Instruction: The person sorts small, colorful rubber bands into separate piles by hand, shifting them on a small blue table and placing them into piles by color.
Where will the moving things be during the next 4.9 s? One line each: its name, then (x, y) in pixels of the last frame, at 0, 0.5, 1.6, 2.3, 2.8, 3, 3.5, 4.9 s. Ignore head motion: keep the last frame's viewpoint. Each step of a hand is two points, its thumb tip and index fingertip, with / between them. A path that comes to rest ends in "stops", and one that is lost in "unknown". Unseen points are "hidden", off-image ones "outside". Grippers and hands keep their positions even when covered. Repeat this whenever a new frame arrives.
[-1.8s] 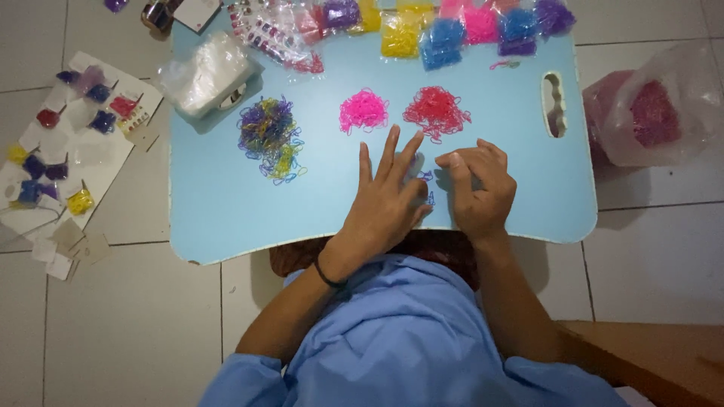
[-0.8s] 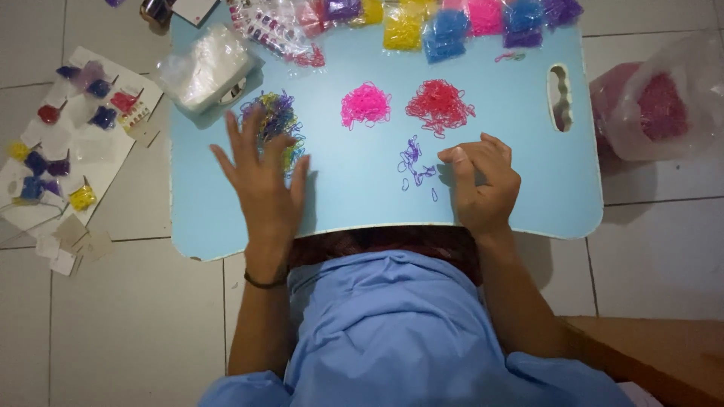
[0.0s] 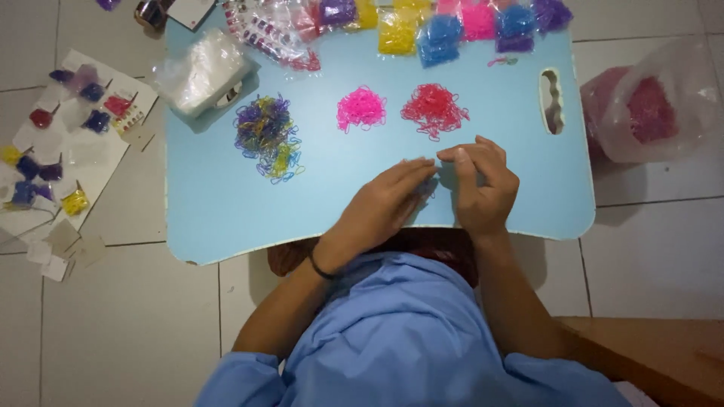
small bunch of purple rubber bands: (428, 191) (381, 182) hidden (468, 140) (468, 140) (468, 140) (468, 140) (485, 135)
left hand: (422, 196)/(437, 167) (355, 161)/(359, 144) stops
right hand: (464, 148)/(442, 158) (385, 199)/(385, 159) (452, 192)/(433, 180) (438, 179)/(423, 160) (434, 180)/(426, 173) (420, 198)/(417, 185) (403, 196)/(412, 148) (423, 128)/(470, 82)

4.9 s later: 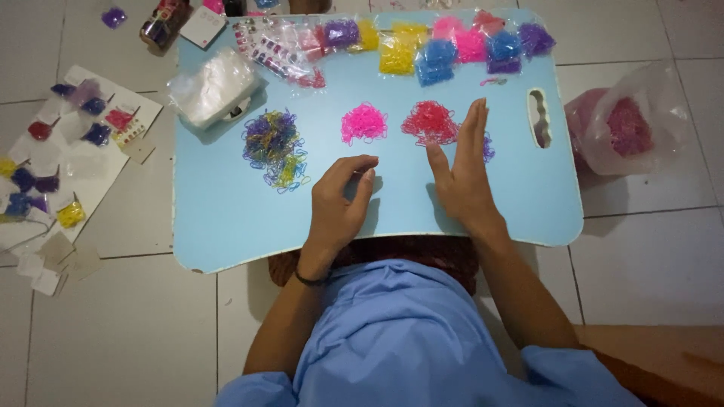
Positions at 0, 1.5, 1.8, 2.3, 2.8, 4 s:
left hand: (371, 171)/(376, 158) (370, 172)/(375, 158) (369, 173)/(374, 159) (371, 176)/(375, 162) (370, 176)/(375, 163) (325, 180)/(311, 127)
right hand: (431, 141)/(472, 100) (439, 145)/(460, 107) (441, 157)/(473, 111) (414, 186)/(442, 135) (410, 180)/(414, 141) (388, 204)/(381, 174)

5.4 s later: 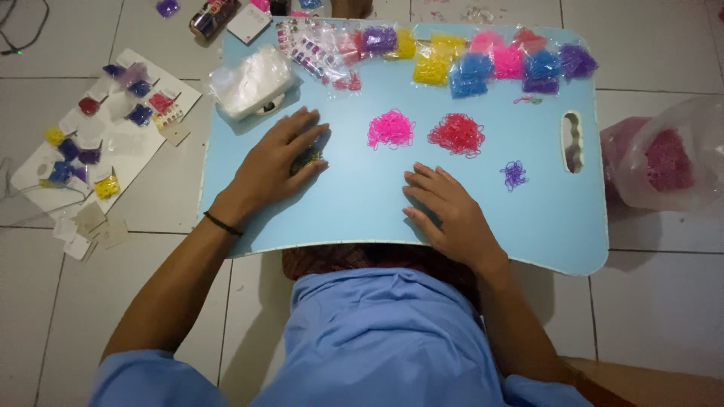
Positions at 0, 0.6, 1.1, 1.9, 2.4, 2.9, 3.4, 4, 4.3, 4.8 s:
left hand: (326, 162)/(330, 125) (333, 168)/(331, 129) (283, 131)/(288, 118) (306, 174)/(295, 169) (309, 176)/(305, 174) (374, 207)/(372, 185) (369, 198)/(371, 188) (359, 198)/(376, 185) (362, 199)/(378, 191) (364, 201)/(379, 190)
right hand: (402, 210)/(401, 189) (404, 210)/(401, 190) (404, 208)/(402, 190) (402, 210)/(400, 192) (401, 211)/(399, 192) (401, 208)/(400, 190) (400, 208)/(397, 187) (394, 209)/(391, 183) (392, 211)/(387, 183) (396, 204)/(395, 187)

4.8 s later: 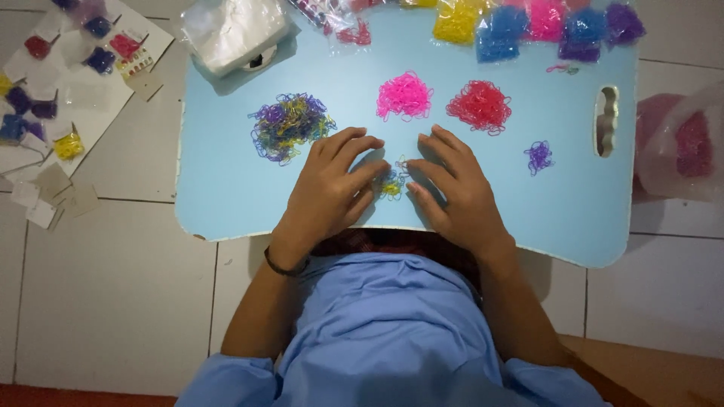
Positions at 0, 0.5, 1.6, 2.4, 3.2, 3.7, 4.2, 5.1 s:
left hand: (372, 177)/(390, 165) (380, 180)/(402, 157) (394, 184)/(406, 149) (393, 189)/(403, 177) (385, 174)/(387, 168) (388, 180)/(392, 172) (387, 184)/(396, 173) (394, 190)/(402, 170)

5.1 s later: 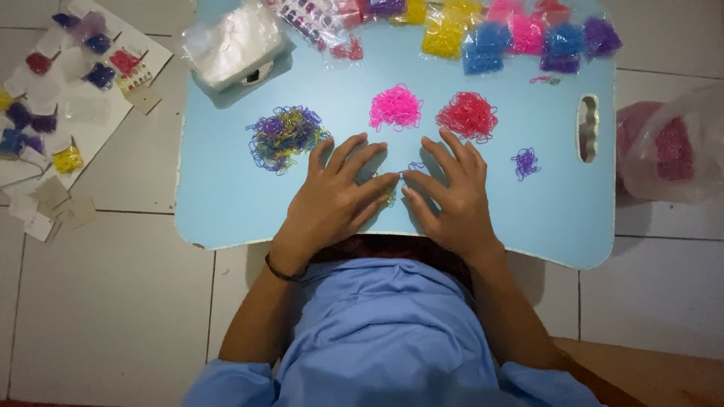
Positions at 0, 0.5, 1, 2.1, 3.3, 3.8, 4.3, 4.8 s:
left hand: (387, 197)/(394, 178) (385, 195)/(391, 180) (393, 201)/(396, 183) (385, 189)/(378, 184) (386, 197)/(387, 183) stops
right hand: (404, 186)/(403, 176) (408, 183)/(409, 176) (415, 181)/(411, 174) (419, 182)/(413, 170) (388, 210)/(385, 173) (402, 190)/(402, 172) (397, 199)/(394, 189) (395, 202)/(396, 196)

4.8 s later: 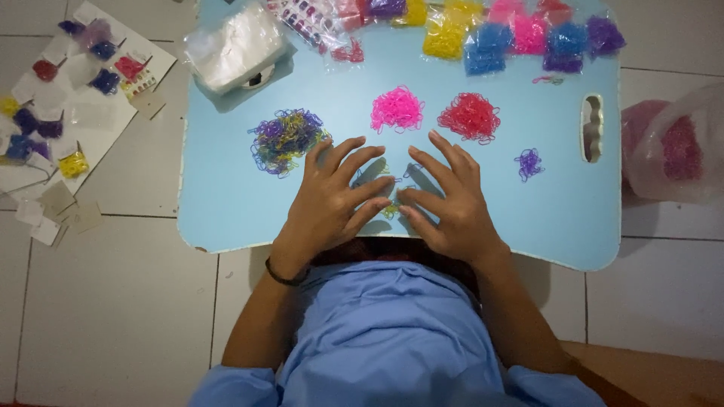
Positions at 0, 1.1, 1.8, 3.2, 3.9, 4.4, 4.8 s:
left hand: (392, 200)/(388, 184) (386, 199)/(377, 192) (384, 188)/(388, 164) (368, 183)/(367, 184) (374, 191)/(367, 194) (380, 201)/(378, 196) (359, 184)/(355, 191)
right hand: (397, 204)/(397, 197) (391, 209)/(394, 194) (395, 198)/(396, 184) (382, 231)/(385, 192) (380, 230)/(381, 195) (383, 216)/(386, 182) (386, 209)/(389, 172)

